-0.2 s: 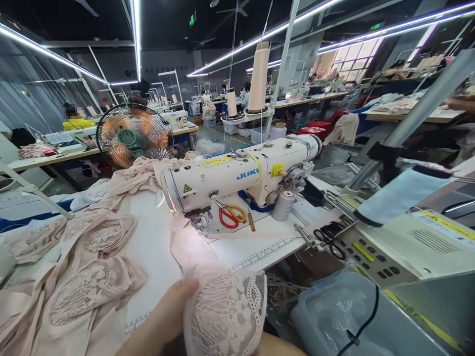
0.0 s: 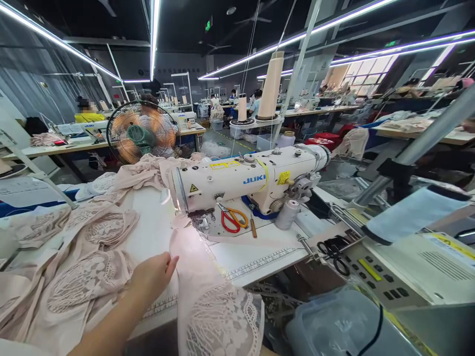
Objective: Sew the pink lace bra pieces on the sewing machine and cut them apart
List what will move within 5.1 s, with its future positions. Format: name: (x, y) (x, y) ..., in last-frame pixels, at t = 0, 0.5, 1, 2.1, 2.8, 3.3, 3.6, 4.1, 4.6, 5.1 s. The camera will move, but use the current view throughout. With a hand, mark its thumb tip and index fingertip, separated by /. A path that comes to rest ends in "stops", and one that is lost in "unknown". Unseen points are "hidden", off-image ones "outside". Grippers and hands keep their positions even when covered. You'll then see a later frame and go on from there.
pink lace bra piece: (215, 311) (219, 307) (218, 314) (204, 303) (195, 289) (187, 282) (183, 282) (179, 281) (177, 278) (172, 282)
left hand: (179, 258)/(173, 274) (197, 252)/(196, 234) (196, 249)/(197, 233) (196, 260)/(198, 254) (199, 255)/(200, 251) (198, 246)/(199, 239) (196, 245)/(197, 234) (196, 243)/(196, 234) (194, 239)/(193, 228) (179, 246)/(183, 233)

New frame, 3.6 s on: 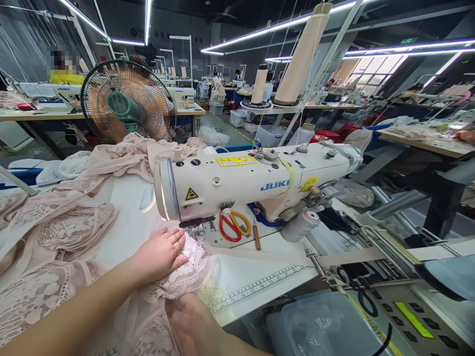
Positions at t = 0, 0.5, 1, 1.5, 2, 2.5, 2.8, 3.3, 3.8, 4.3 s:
pink lace bra piece: (167, 292) (162, 290) (158, 286) (151, 293) (147, 293) (145, 290) (144, 284) (144, 276) (141, 272) (141, 269)
left hand: (186, 257)/(188, 240) (186, 255)/(187, 240) (184, 248)/(183, 232) (165, 256)/(171, 238) (179, 265)/(187, 260) (183, 266)/(193, 262) (179, 255)/(190, 253) (176, 244)/(185, 243) (174, 235)/(186, 235) (172, 229)/(180, 227)
right hand: (172, 324)/(154, 290) (166, 316)/(150, 290) (155, 309)/(143, 280) (145, 323)/(134, 296) (209, 271)/(200, 272) (200, 281)/(188, 272) (194, 275)/(186, 263) (196, 274)/(187, 264) stops

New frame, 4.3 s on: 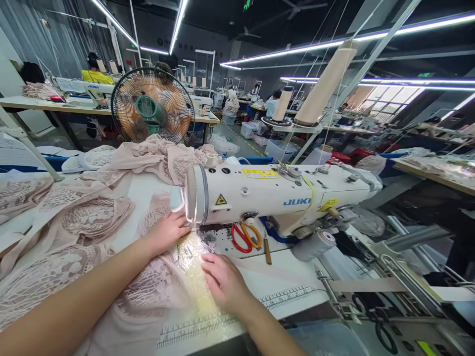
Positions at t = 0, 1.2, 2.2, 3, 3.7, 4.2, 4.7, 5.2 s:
pink lace bra piece: (154, 265) (166, 266) (163, 264) (167, 265) (177, 273) (170, 273) (178, 270) (178, 274)
left hand: (186, 230)/(192, 229) (193, 217)/(188, 210) (183, 254)/(180, 257) (190, 226)/(183, 234) (196, 237)/(193, 244) (191, 257)/(197, 248) (197, 256)/(199, 243) (201, 252)/(201, 246)
right hand: (209, 276)/(198, 271) (206, 293)/(197, 280) (205, 290)/(195, 274) (178, 285)/(178, 278) (201, 277)/(196, 271) (184, 298)/(187, 283) (208, 282)/(202, 277) (209, 281)/(205, 276)

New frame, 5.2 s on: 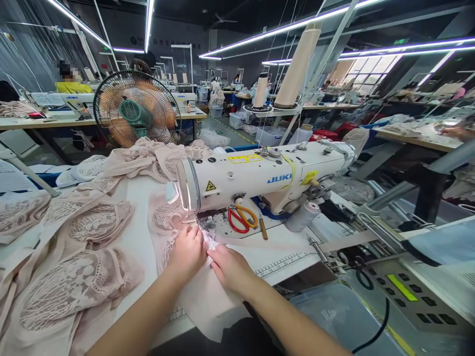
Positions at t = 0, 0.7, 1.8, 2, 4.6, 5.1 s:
pink lace bra piece: (186, 262) (186, 261) (186, 260) (186, 259) (179, 247) (182, 248)
left hand: (203, 240)/(203, 235) (203, 241)/(203, 233) (197, 238)/(196, 229) (192, 239)/(192, 235) (185, 231)/(195, 226) (192, 228)/(192, 230)

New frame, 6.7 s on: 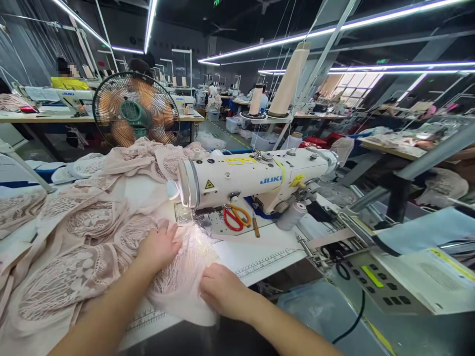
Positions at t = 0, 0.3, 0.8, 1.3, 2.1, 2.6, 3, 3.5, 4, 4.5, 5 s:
pink lace bra piece: (172, 265) (175, 261) (177, 262) (178, 257) (168, 261) (169, 259) stops
pale pink elastic strip: (255, 242) (255, 242) (244, 236) (253, 232) (240, 233) (240, 235) (241, 235) (238, 235) (237, 235) (232, 242) (236, 243)
left hand: (178, 237)/(175, 223) (178, 243)/(185, 232) (183, 238)/(181, 245) (185, 238)/(188, 226) (180, 244)/(179, 228) (179, 248)/(177, 231) (181, 249)/(176, 232) (181, 244)/(178, 228) (186, 246)/(183, 228) (182, 243)/(174, 225) (182, 244)/(176, 225)
right hand: (200, 293)/(204, 294) (214, 288)/(217, 290) (236, 228)/(234, 233) (263, 220)/(261, 222) unknown

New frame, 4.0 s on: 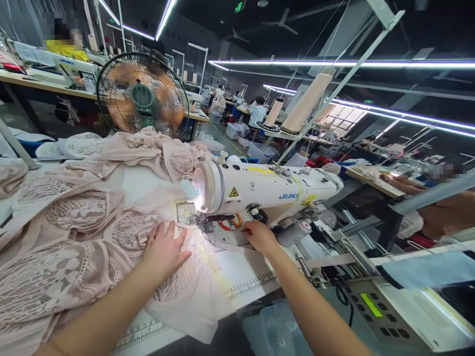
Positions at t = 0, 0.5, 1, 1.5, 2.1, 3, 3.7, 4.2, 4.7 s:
pale pink elastic strip: (245, 247) (247, 256) (247, 256) (244, 258) (242, 256) (239, 258) (239, 258) (237, 257) (241, 259)
left hand: (187, 251)/(184, 230) (183, 247)/(176, 226) (183, 249)/(177, 227) (183, 250)/(181, 228) stops
right hand: (245, 233)/(242, 234) (195, 237)/(193, 239) (193, 233)/(188, 231) (192, 232)/(188, 232) (190, 226)/(194, 234) (197, 233)/(195, 238) (199, 234)/(196, 235) (195, 226)/(199, 238) (195, 231)/(195, 237)

